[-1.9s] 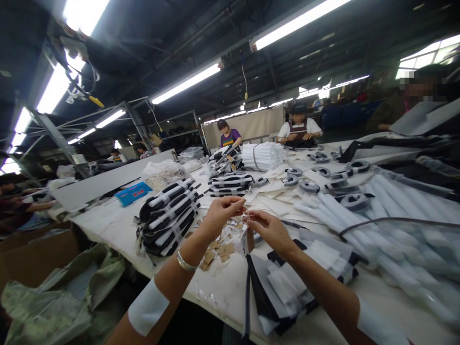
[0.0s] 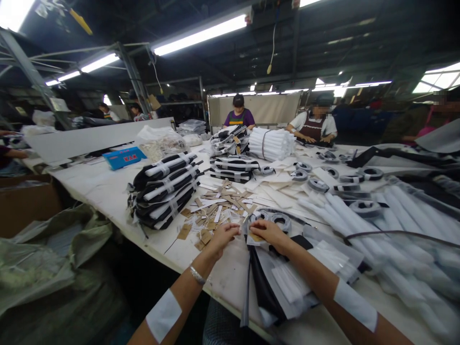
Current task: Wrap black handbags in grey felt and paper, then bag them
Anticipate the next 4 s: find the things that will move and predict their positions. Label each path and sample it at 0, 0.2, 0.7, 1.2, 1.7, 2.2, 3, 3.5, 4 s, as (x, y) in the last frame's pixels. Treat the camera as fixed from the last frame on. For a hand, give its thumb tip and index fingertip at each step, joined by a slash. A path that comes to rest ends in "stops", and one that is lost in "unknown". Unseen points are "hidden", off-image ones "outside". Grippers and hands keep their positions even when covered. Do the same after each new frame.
brown paper hang tag: (256, 236) (251, 236) (244, 236) (241, 234) (240, 229) (243, 233) (224, 259) (242, 264) (245, 266)
left hand: (239, 225)/(240, 226) (236, 227)/(236, 225) (242, 233)/(237, 221) (238, 230)/(236, 224) (239, 231)/(236, 223) (241, 238)/(243, 221) (223, 264)/(222, 249) (257, 286)/(262, 274) (306, 316)/(312, 276)
right hand: (249, 228)/(248, 230) (252, 225)/(247, 232) (245, 233)/(241, 231) (248, 226)/(243, 227) (246, 231)/(242, 214) (242, 241)/(238, 216) (248, 232)/(242, 231) (296, 225)/(286, 221) (339, 279)/(336, 269)

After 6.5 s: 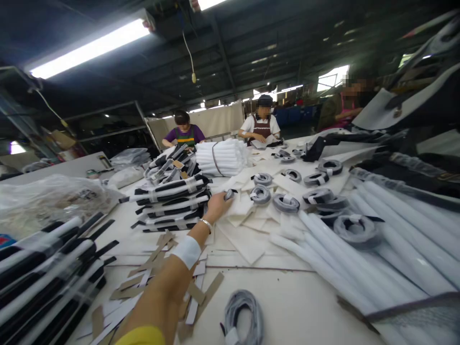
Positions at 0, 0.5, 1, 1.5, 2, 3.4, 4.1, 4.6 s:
coiled wrapped strap: (243, 318) (239, 283) (293, 256) (288, 259) stops
coiled wrapped strap: (229, 195) (248, 323) (313, 279) (321, 288) stops
left hand: (233, 199)/(229, 195) outside/(250, 301) (341, 298)/(331, 259) outside unknown

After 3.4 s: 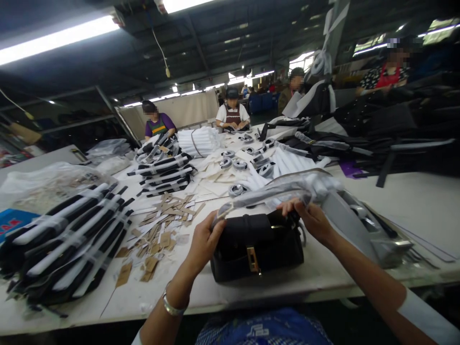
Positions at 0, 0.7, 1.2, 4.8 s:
black handbag with gold clasp: (257, 246) (239, 240) (242, 244) (266, 245)
left hand: (222, 218)/(226, 209) (221, 248)/(220, 225) (226, 274)/(243, 260) (233, 276)/(238, 257)
right hand: (294, 203)/(289, 214) (262, 245)/(251, 223) (271, 262)/(248, 252) unknown

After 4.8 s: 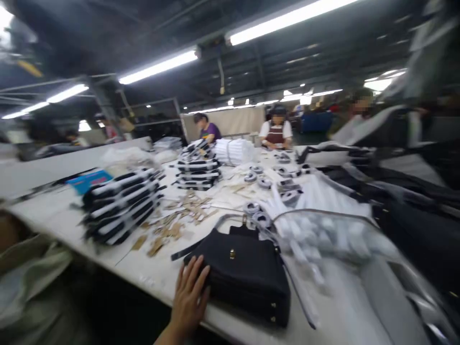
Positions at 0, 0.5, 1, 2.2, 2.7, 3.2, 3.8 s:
black handbag with gold clasp: (241, 273) (205, 255) hidden hidden hidden hidden hidden
left hand: (199, 286)/(206, 269) (201, 294)/(208, 271) outside unknown

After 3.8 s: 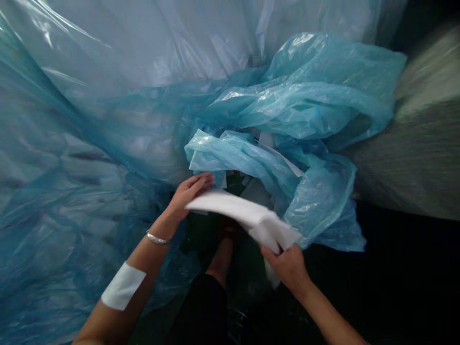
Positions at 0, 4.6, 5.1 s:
single white wrapping sheet: hidden (267, 180) (264, 194)
left hand: (207, 178)/(212, 173) (270, 176)/(258, 159) (260, 180)/(254, 181)

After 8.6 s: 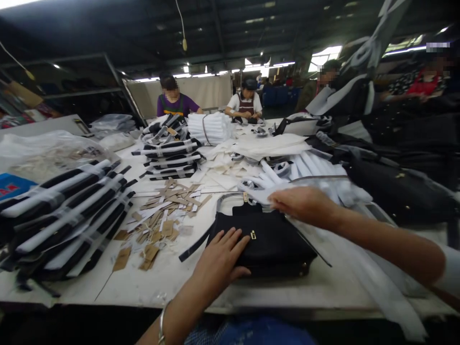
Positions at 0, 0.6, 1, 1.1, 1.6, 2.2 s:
black handbag with gold clasp: (260, 241) (252, 267) (255, 263) (256, 260) (252, 250) (251, 246)
single white wrapping sheet: (270, 195) (249, 233) (253, 230) (253, 228) (252, 239) (254, 239)
left hand: (248, 271)/(249, 237) (234, 270)/(245, 258) (243, 272)/(247, 257) (242, 267)/(251, 253) (244, 282)/(253, 268) (243, 283)/(254, 265)
right hand: (272, 204)/(273, 200) (268, 261)/(259, 243) (278, 274)/(263, 240) (279, 265)/(262, 242) (269, 272)/(261, 251) (273, 262)/(251, 250)

